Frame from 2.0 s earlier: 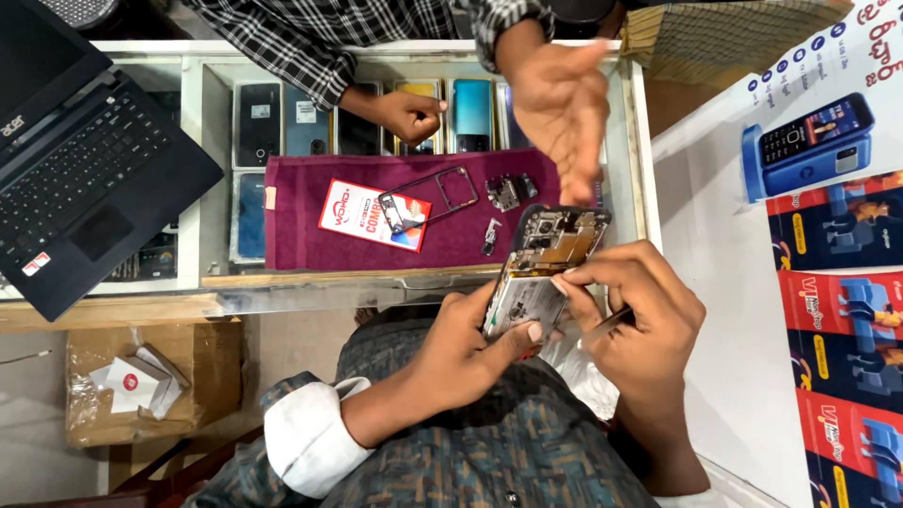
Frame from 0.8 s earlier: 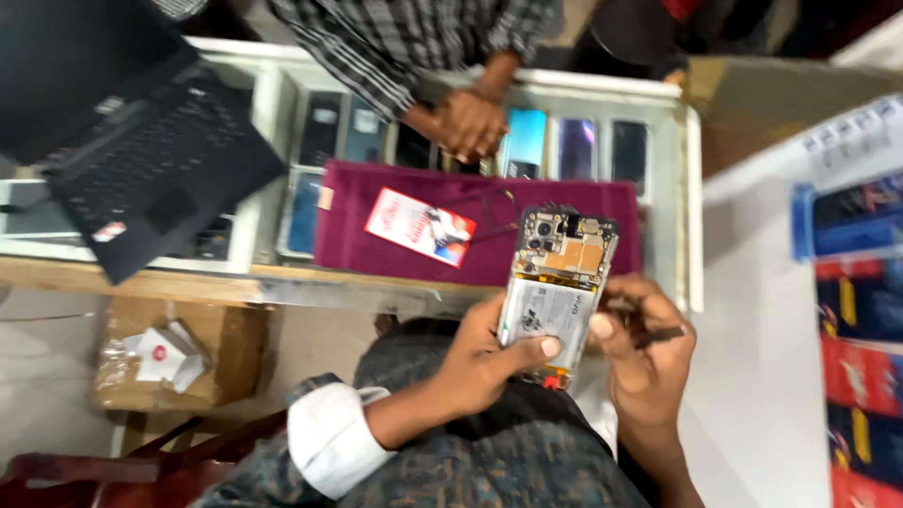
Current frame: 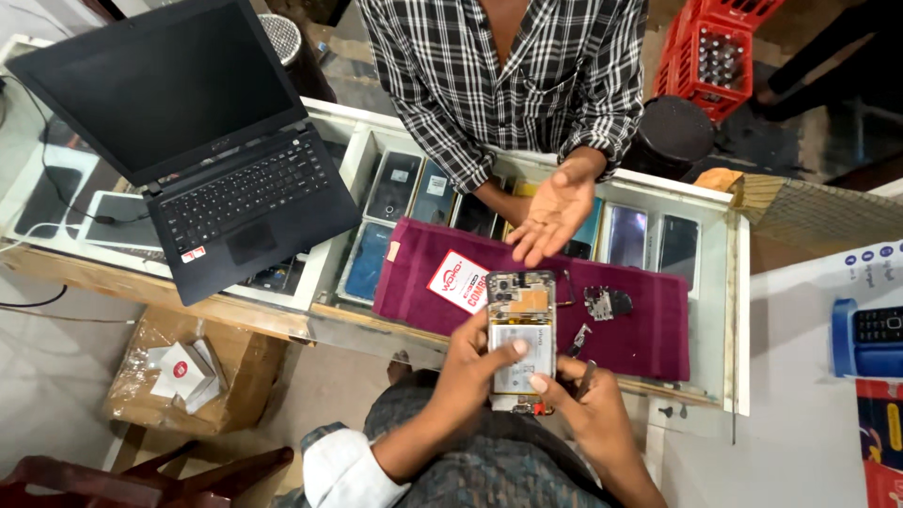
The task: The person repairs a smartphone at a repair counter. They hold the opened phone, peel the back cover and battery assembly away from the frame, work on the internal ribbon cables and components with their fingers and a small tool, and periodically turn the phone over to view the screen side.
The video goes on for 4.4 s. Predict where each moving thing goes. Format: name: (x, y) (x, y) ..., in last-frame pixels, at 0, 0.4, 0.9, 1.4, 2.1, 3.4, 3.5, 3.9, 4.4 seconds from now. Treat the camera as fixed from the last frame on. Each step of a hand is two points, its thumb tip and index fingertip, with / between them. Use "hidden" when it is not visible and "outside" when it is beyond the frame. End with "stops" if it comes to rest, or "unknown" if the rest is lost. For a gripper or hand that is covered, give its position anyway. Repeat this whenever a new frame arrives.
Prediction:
opened smartphone: (521, 339) (465, 333) (426, 332) (426, 355) (435, 353) (448, 330) (449, 329) (449, 324) (457, 319)
thin metal tweezers: (584, 381) (527, 371) (489, 372) (490, 393) (500, 389) (511, 368) (510, 366) (510, 366) (516, 362)
left hand: (524, 345)/(529, 316) (474, 319)/(484, 299) (432, 323)/(440, 301) (425, 341)/(436, 327) (434, 335)/(445, 321) (447, 310)/(458, 293) (446, 309)/(459, 292) (446, 305)/(466, 290) (456, 308)/(469, 286)
right hand: (535, 381)/(526, 376) (480, 372)/(474, 370) (438, 374)/(436, 368) (440, 397)/(439, 388) (451, 395)/(449, 386) (462, 372)/(461, 371) (462, 371)/(461, 368) (463, 367)/(460, 364) (471, 363)/(469, 357)

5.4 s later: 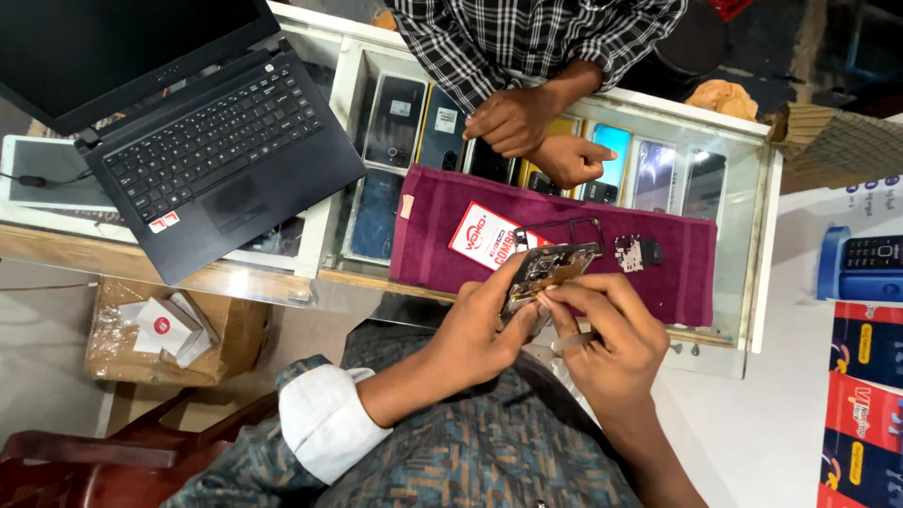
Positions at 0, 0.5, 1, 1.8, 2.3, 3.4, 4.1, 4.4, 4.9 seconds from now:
opened smartphone: (539, 282) (535, 275) (534, 268) (514, 273) (506, 271) (583, 294) (449, 224) (428, 219) (491, 233)
thin metal tweezers: (571, 341) (545, 343) (547, 318) (650, 329) hidden (676, 377) (466, 294) (439, 293) (512, 297)
left hand: (537, 308)/(542, 250) (527, 300)/(531, 247) (526, 285)/(537, 239) (528, 265)/(533, 229) (519, 263)/(519, 228) (593, 301)/(591, 247) (451, 256)/(452, 194) (428, 253)/(430, 191) (490, 261)/(487, 193)
right hand: (546, 296)/(556, 284) (539, 298)/(544, 281) (537, 292)/(550, 276) (635, 269)/(656, 241) (800, 288)/(795, 189) (619, 315)/(643, 315) (454, 240)/(457, 226) (431, 237)/(434, 222) (493, 253)/(495, 236)

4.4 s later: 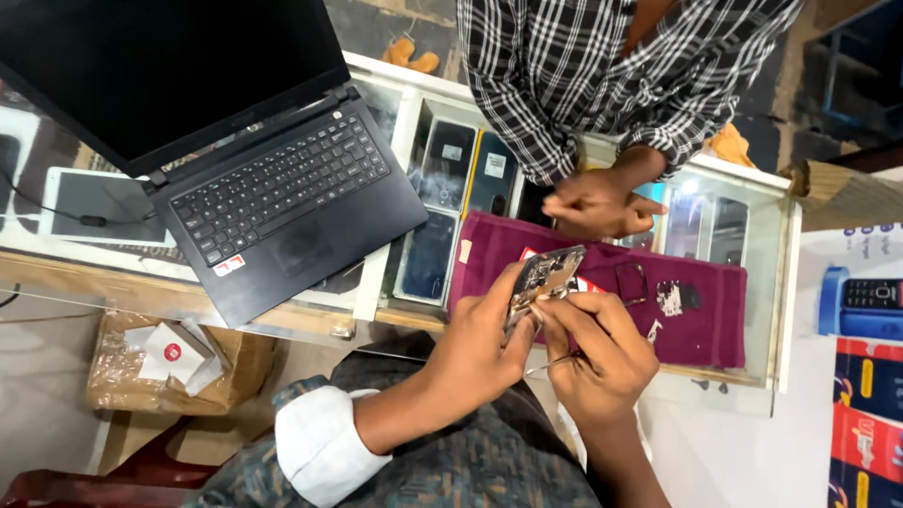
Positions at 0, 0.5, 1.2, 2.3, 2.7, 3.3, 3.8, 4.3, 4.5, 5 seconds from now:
opened smartphone: (536, 289) (591, 303) (628, 320) (604, 346) (584, 334) (583, 313) (591, 305) (581, 315) (580, 329) (609, 328)
thin metal tweezers: (553, 363) (619, 366) (651, 390) (700, 371) (785, 250) (783, 311) (699, 329) (621, 345) (621, 357) (630, 359)
left hand: (532, 320)/(535, 262) (585, 327)/(586, 264) (619, 343)/(624, 284) (616, 347)/(621, 303) (588, 315)/(598, 285) (586, 296)/(598, 271) (595, 286)/(600, 259) (602, 307)/(605, 282) (610, 322)/(606, 296) (637, 320)/(630, 296)
right hand: (539, 307)/(549, 296) (595, 322)/(603, 309) (627, 338)/(641, 331) (664, 329)/(677, 330) (761, 233)/(750, 224) (822, 258)/(804, 249) (690, 305)/(647, 307) (589, 355)/(574, 352) (589, 368)/(580, 369) (632, 371)/(617, 370)

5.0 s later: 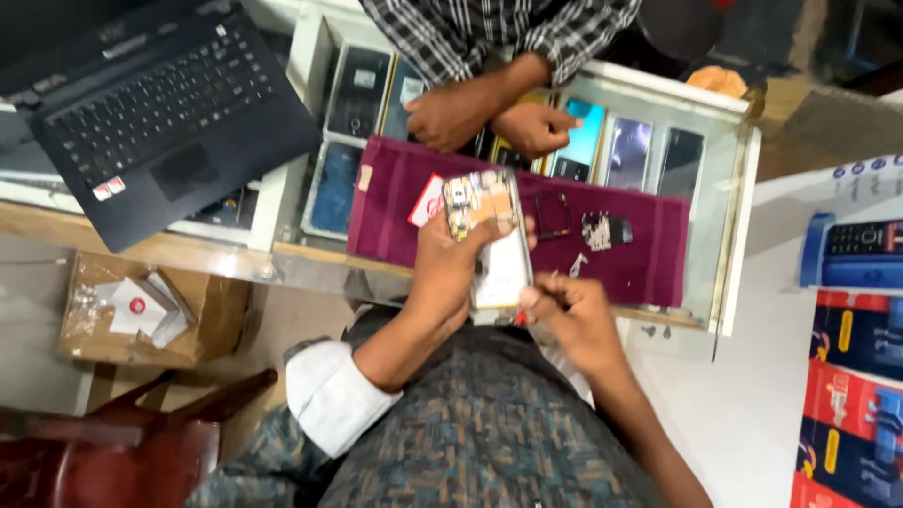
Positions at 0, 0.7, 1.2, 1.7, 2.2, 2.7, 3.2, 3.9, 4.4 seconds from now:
opened smartphone: (491, 243) (448, 208) (429, 250) (448, 441) outside outside outside outside outside
thin metal tweezers: (518, 278) (530, 281) (511, 410) outside outside outside outside outside outside
left hand: (505, 225)/(504, 201) (435, 177)/(469, 166) (366, 224)/(454, 232) (402, 447)/(479, 441) outside outside outside outside outside
right hand: (524, 293)/(514, 294) (483, 284)/(469, 274) (461, 340)/(459, 335) outside outside outside outside outside outside

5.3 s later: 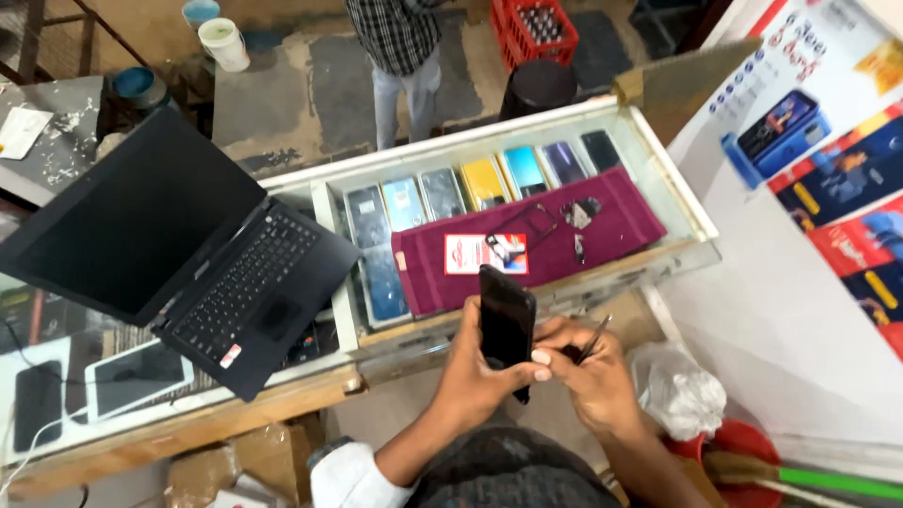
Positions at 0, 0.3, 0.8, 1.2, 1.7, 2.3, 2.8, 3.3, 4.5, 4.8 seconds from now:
opened smartphone: (506, 327) (452, 301) (408, 280) (439, 240) (465, 194) (453, 201) (404, 203) (399, 213) (442, 223) (451, 226)
thin metal tweezers: (593, 341) (529, 309) (492, 268) (517, 223) (557, 200) (527, 195) hidden hidden (530, 218) (535, 217)
left hand: (546, 373)/(509, 311) (484, 334)/(446, 282) (440, 305)/(391, 257) (477, 262)/(417, 220) (512, 198)/(440, 185) (452, 210)/(432, 186) (407, 229)/(392, 205) (398, 240)/(387, 214) (420, 242)/(424, 216) (430, 247)/(428, 220)
right hand: (540, 356)/(538, 353) (486, 321)/(485, 322) (447, 298)/(451, 299) (476, 254)/(479, 253) (517, 211)/(504, 207) (495, 220)/(486, 218) (538, 154)/(537, 129) unknown

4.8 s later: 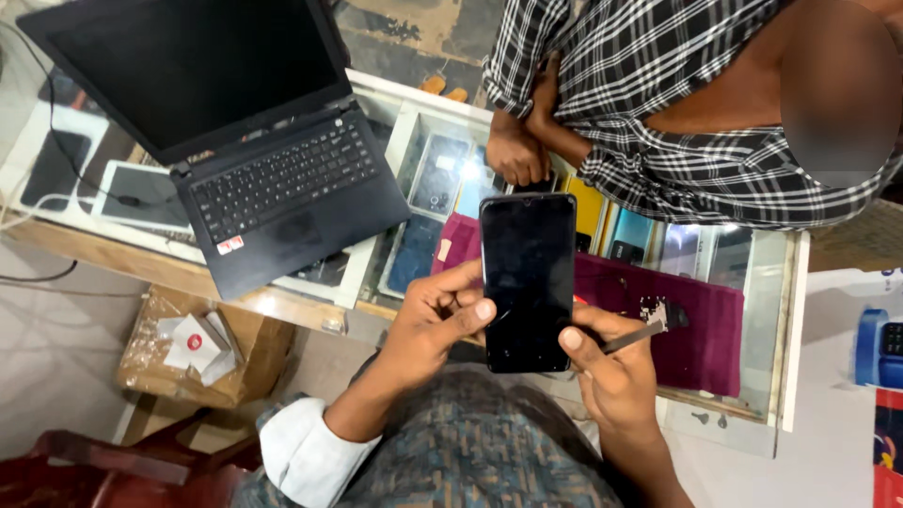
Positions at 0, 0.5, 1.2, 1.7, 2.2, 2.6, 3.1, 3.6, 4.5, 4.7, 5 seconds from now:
opened smartphone: (529, 284) (545, 302) (557, 317) (557, 320) (546, 322) (547, 318) (572, 327) (578, 335) (558, 331) (544, 321) (540, 317)
thin metal tweezers: (631, 337) (651, 339) (666, 364) (670, 365) (657, 366) (652, 367) (673, 371) (682, 375) (658, 366) (635, 355) hidden
left hand: (489, 305)/(507, 260) (512, 314)/(521, 271) (518, 328)/(533, 290) (521, 336)/(533, 294) (506, 326)/(525, 291) (510, 323)/(528, 289) (538, 339)/(550, 293) (549, 342)/(560, 297) (529, 333)/(543, 299) (525, 329)/(536, 284) (530, 334)/(533, 284)
right hand: (567, 334)/(555, 315) (593, 341)/(580, 331) (608, 364)/(596, 357) (611, 366)/(595, 353) (596, 369)/(582, 364) (591, 372)/(575, 362) (614, 379)/(592, 371) (622, 383)/(598, 376) (603, 377)/(584, 370) (578, 360)/(570, 358) (544, 349)/(541, 340)

